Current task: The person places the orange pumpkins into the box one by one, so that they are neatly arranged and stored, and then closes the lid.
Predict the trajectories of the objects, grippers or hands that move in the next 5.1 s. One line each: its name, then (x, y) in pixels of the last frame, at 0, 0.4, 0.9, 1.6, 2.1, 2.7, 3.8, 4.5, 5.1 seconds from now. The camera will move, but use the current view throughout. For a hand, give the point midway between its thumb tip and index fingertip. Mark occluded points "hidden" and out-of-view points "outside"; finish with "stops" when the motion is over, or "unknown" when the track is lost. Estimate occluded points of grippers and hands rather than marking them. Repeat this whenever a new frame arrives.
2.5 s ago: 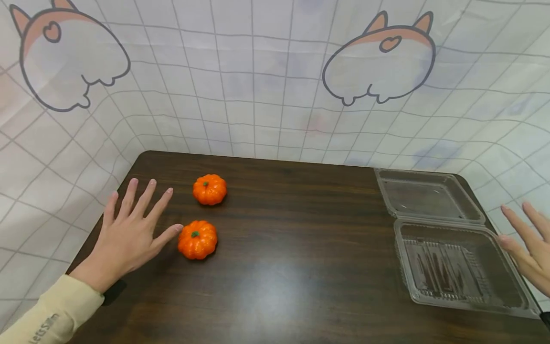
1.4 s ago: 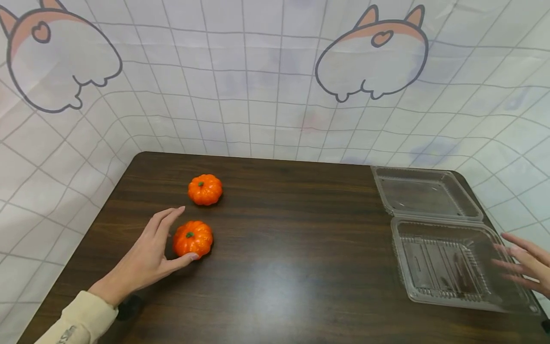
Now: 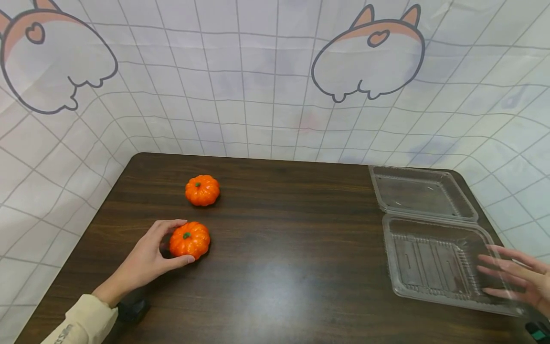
small orange pumpkin: (190, 241) (190, 243) (186, 237) (194, 231) (200, 229) (204, 230) (222, 233) (238, 227) (260, 227)
clear plastic clamshell box: (434, 236) (429, 234) (417, 233) (399, 233) (379, 231) (362, 226) (326, 224) (310, 221) (303, 222)
left hand: (195, 237) (194, 238) (191, 233) (196, 228) (201, 227) (206, 228) (223, 231) (240, 226) (260, 226)
right hand: (487, 250) (483, 250) (470, 248) (451, 249) (431, 244) (412, 240) (371, 230) (353, 226) (346, 224)

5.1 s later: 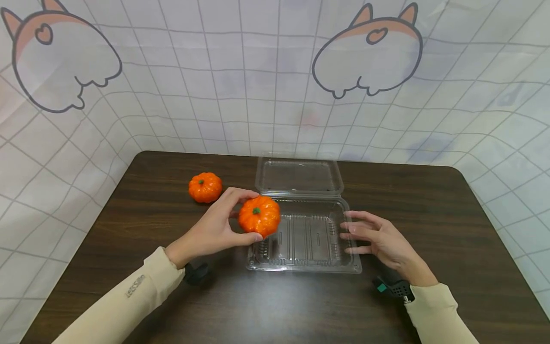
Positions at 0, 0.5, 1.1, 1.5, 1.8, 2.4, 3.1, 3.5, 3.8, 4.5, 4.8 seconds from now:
small orange pumpkin: (260, 217) (270, 214) (287, 212) (297, 213) (303, 213) (312, 219) (314, 224) (316, 227) stops
left hand: (260, 216) (272, 213) (289, 211) (299, 211) (305, 212) (315, 217) (317, 221) (319, 224) (320, 227) (316, 225) (309, 215)

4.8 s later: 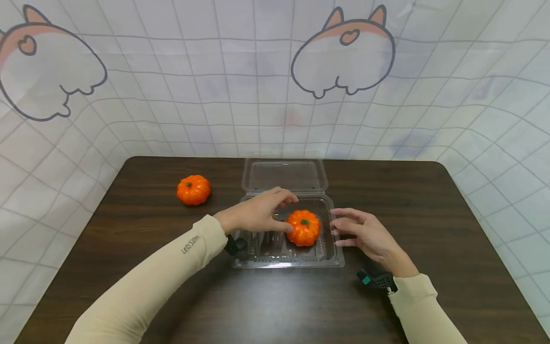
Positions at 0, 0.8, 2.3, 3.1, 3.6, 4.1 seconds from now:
left hand: (293, 213) (253, 190) (186, 174) (189, 186) stops

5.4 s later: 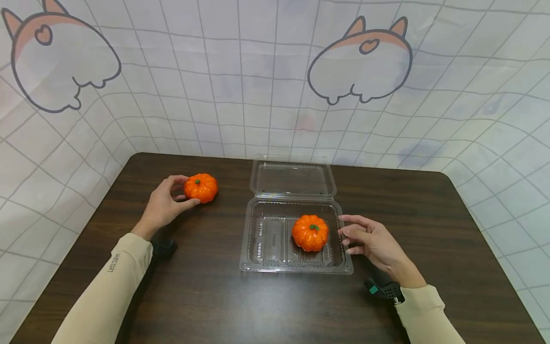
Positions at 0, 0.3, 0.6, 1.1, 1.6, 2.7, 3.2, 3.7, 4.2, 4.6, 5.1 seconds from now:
small orange pumpkin: (201, 188) (201, 188) (201, 187) (204, 185) (213, 188) (240, 196) (249, 204) (260, 211) (268, 217) (272, 220) (277, 222)
left hand: (196, 190) (197, 190) (196, 189) (199, 187) (207, 189) (232, 198) (241, 204) (251, 211) (259, 216) (264, 217) (269, 220)

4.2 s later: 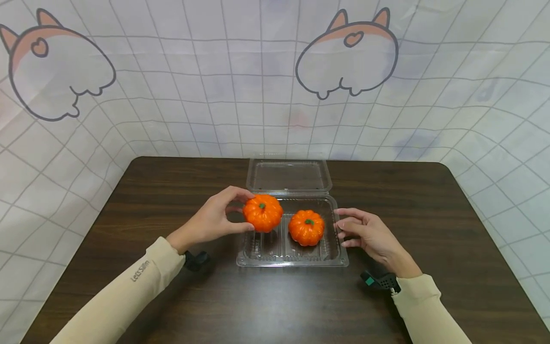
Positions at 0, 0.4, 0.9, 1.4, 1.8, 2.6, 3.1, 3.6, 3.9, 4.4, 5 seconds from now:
small orange pumpkin: (263, 213) (267, 216) (272, 218) (274, 221) (274, 225) (274, 230) stops
left hand: (254, 212) (259, 214) (264, 216) (267, 217) (269, 219) (270, 218) (266, 213) (259, 202) (253, 191) (244, 179) (243, 177)

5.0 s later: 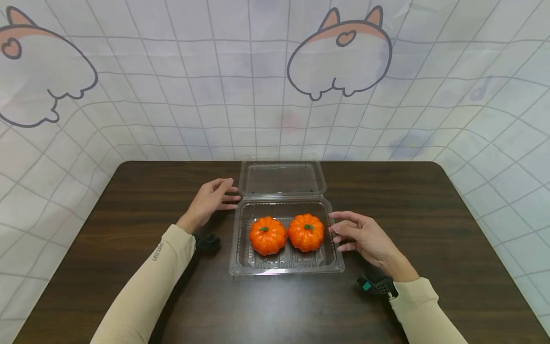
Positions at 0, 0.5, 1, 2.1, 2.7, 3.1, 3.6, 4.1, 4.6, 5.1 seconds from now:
left hand: (235, 181) (240, 181) (245, 180) (247, 171) (247, 167) (245, 162) (244, 157) (244, 153) (246, 147) (251, 152)

